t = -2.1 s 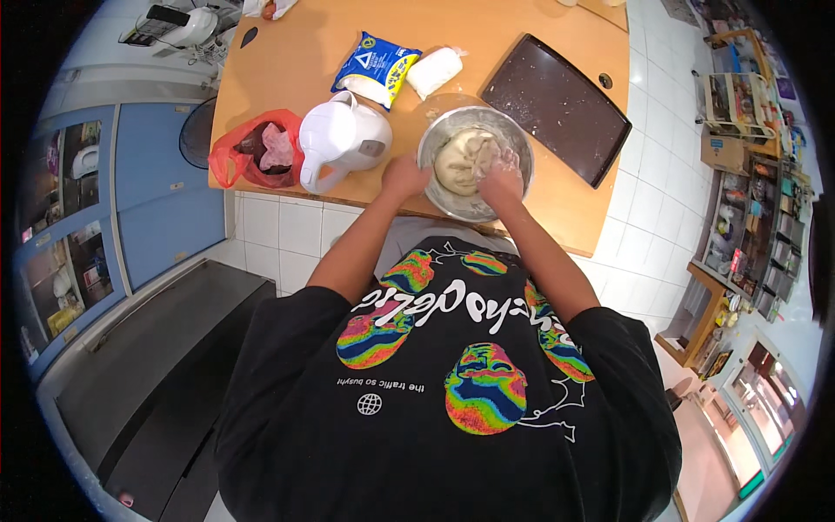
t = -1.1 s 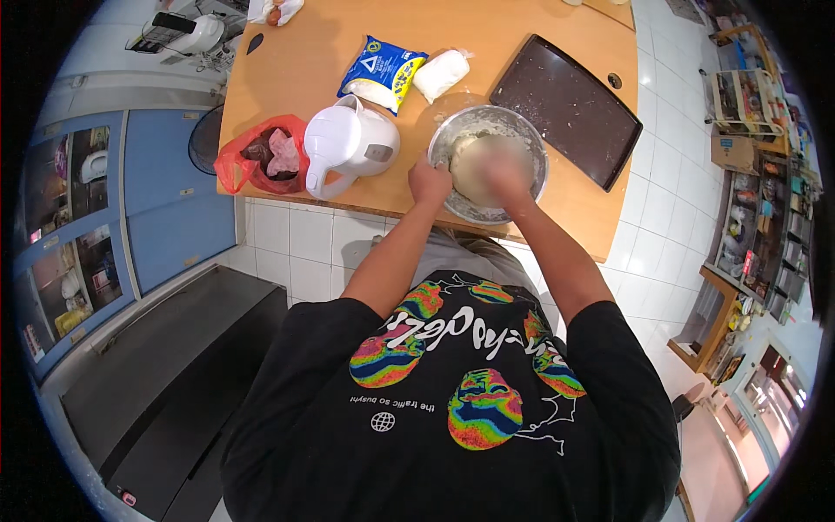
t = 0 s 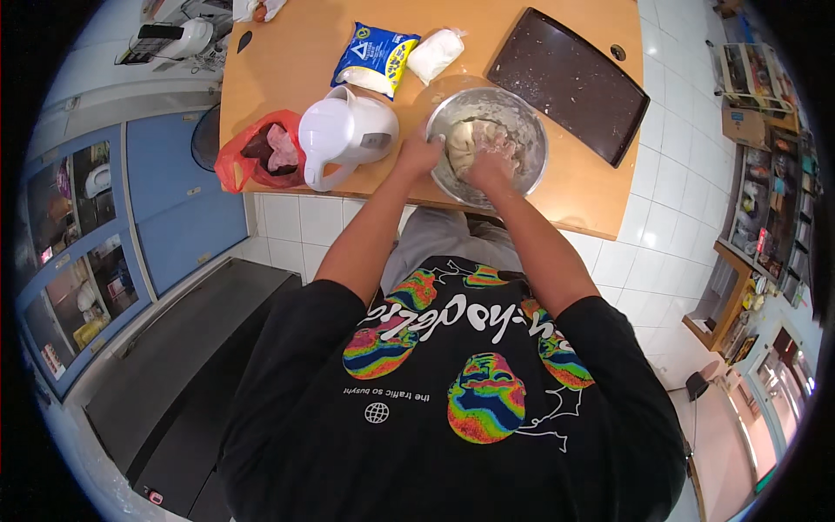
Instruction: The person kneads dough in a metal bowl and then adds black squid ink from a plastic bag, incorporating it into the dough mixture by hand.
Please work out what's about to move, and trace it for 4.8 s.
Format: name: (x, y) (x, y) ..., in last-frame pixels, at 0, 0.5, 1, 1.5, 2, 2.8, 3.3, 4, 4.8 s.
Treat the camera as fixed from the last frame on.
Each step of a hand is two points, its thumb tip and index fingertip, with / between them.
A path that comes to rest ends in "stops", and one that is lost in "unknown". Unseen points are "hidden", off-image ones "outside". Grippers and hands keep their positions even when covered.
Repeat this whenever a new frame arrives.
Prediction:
left hand: (438, 139)/(430, 114) (438, 141)/(440, 124) (437, 145)/(436, 132) (435, 146)/(433, 139) (429, 147)/(430, 141) (427, 143)/(421, 138) (423, 147)/(417, 143) (423, 146)/(420, 141) (428, 150)/(423, 150)
right hand: (465, 171)/(482, 136) (484, 150)/(495, 132) (487, 164)/(489, 135) (498, 162)/(497, 138) (477, 170)/(476, 141) (483, 156)/(463, 143) (486, 149)/(480, 125) (472, 160)/(464, 139) (482, 163)/(457, 159)

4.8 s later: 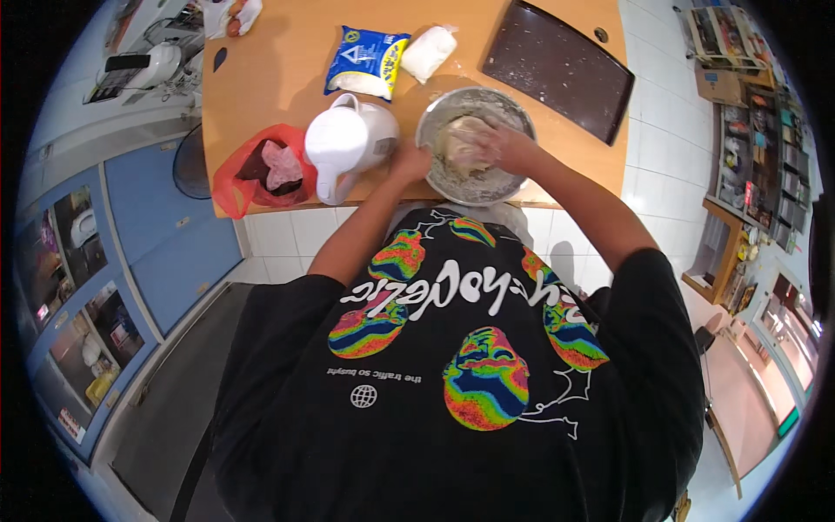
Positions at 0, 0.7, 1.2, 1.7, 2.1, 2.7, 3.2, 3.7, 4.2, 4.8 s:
metal mixing bowl: (476, 146) (475, 157) (477, 151) (479, 159) (482, 140) (479, 129) (478, 131) (487, 130) (487, 137) (488, 138)
left hand: (427, 149)/(421, 149) (426, 143)/(417, 151) (431, 150)/(426, 144) (430, 161)/(432, 150) (434, 140)/(430, 125) (430, 131)/(422, 123) (432, 134)/(425, 125) (440, 128)/(437, 110) (438, 137)/(435, 122) (441, 135)/(436, 132)
right hand: (484, 156)/(459, 155) (463, 156)/(471, 137) (486, 159)/(456, 150) (464, 166)/(475, 133) (477, 128)/(494, 121) (496, 134)/(495, 113) (482, 135)/(458, 119) (480, 129)/(502, 122) (489, 149)/(500, 117) (483, 152)/(484, 129)

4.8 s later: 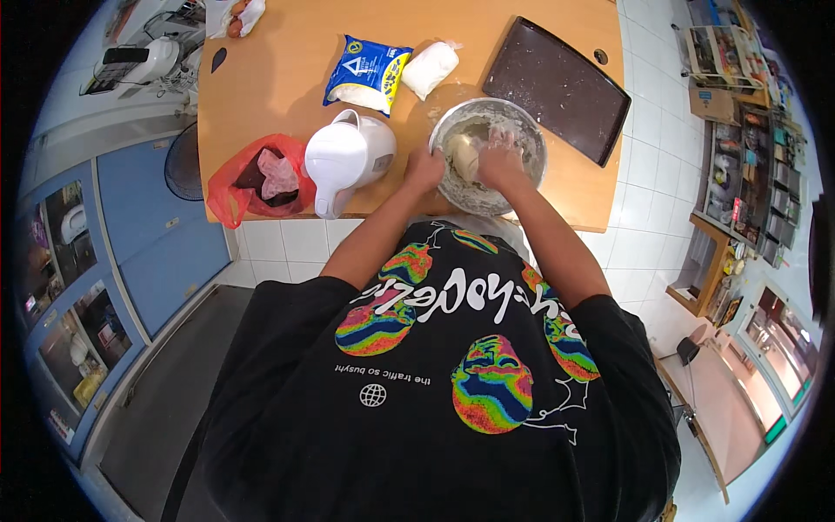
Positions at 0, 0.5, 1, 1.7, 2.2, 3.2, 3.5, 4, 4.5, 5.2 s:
metal mixing bowl: (487, 157) (492, 166) (491, 163) (489, 171) (488, 179) (478, 177) (483, 177) (477, 160) (481, 169) (480, 166)
ball of pale dough: (471, 157) (477, 164) (476, 165) (473, 174) (469, 174) (472, 160) (481, 162) (472, 149) (485, 161) (490, 161)
left hand: (441, 150)/(435, 147) (446, 155)/(441, 155) (445, 156)/(441, 159) (440, 155)/(437, 147) (441, 163)/(435, 156) (435, 171)/(432, 165) (437, 183)/(442, 171) (435, 170)/(435, 160) (435, 148)/(441, 128) (434, 152)/(437, 141)
right hand: (480, 170)/(483, 146) (483, 175)/(498, 143) (491, 158)/(481, 155) (485, 199)/(463, 171) (477, 163)/(486, 156) (468, 170)/(487, 148) (488, 186)/(507, 148) (475, 170)/(472, 138) (494, 158)/(500, 148) (478, 184)/(479, 156)

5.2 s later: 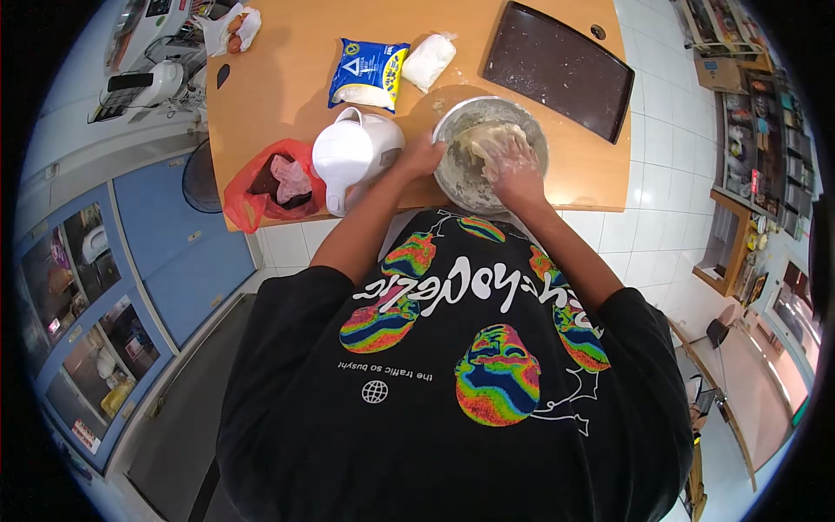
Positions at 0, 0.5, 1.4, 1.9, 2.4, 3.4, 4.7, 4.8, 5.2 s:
ball of pale dough: (498, 147) (497, 146) (497, 165) (492, 157) (487, 165) (477, 147) (488, 150) stops
left hand: (442, 144)/(444, 133) (442, 152)/(439, 137) (446, 157)/(439, 153) (446, 159)/(442, 151) (446, 158)/(445, 151) (443, 160)/(435, 159) (453, 160)/(449, 159) (452, 160)/(447, 160) (448, 153)/(445, 149)
right hand: (488, 172)/(486, 143) (476, 147)/(470, 131) (490, 189)/(484, 170) (482, 175)/(502, 152) (501, 151)/(502, 155) (477, 154)/(496, 128) (492, 177)/(472, 149) (492, 179)/(474, 150) (491, 161)/(497, 127)

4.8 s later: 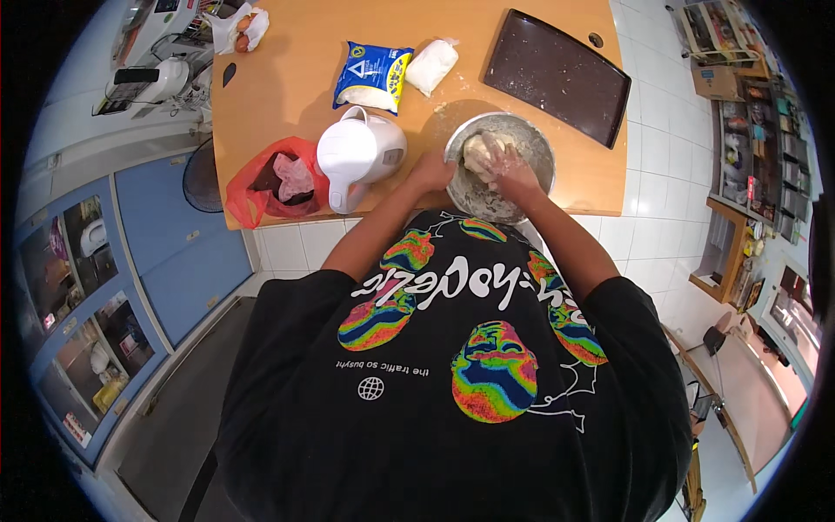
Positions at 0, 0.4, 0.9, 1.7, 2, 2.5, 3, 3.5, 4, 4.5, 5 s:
ball of pale dough: (488, 154) (491, 154) (497, 153) (493, 154) (495, 160) (492, 157) (491, 153) (484, 161) (479, 169) stops
left hand: (452, 163)/(446, 163) (448, 155)/(445, 153) (452, 156)/(448, 153) (444, 156)/(442, 151) stops
right hand: (491, 182)/(474, 153) (490, 164)/(496, 131) (504, 169)/(505, 141) (491, 160)/(507, 142) (500, 154)/(501, 155) (509, 150)/(491, 153) (482, 165)/(499, 133) (481, 182)/(476, 161) (509, 149)/(504, 139) (505, 151)/(503, 145) (510, 158)/(510, 151)

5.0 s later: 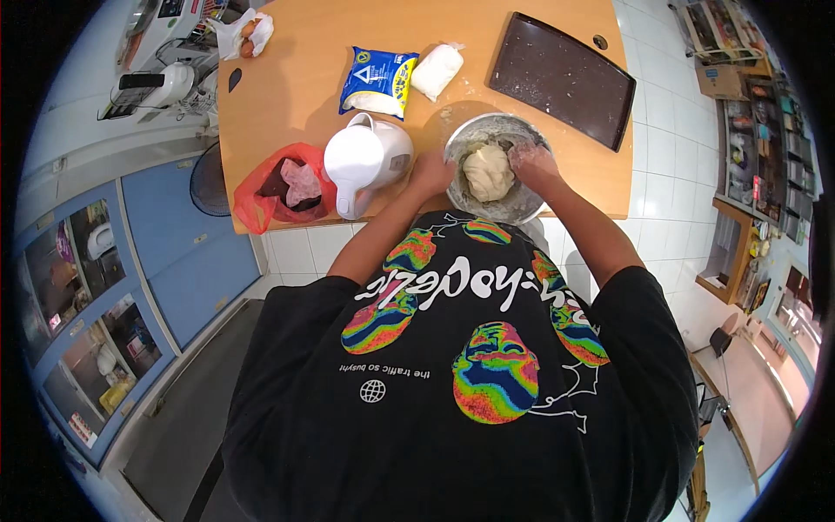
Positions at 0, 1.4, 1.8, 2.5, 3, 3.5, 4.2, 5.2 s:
ball of pale dough: (488, 172) (488, 172) (488, 172) (481, 174) (479, 173) (482, 176) (483, 174) (507, 154)
right hand: (517, 162)/(517, 155) (501, 153)/(491, 150) (498, 143)/(500, 134) (490, 154)/(487, 145) (479, 150)/(483, 129) (493, 153)/(490, 140) (492, 192)/(478, 167) (514, 163)/(527, 143)

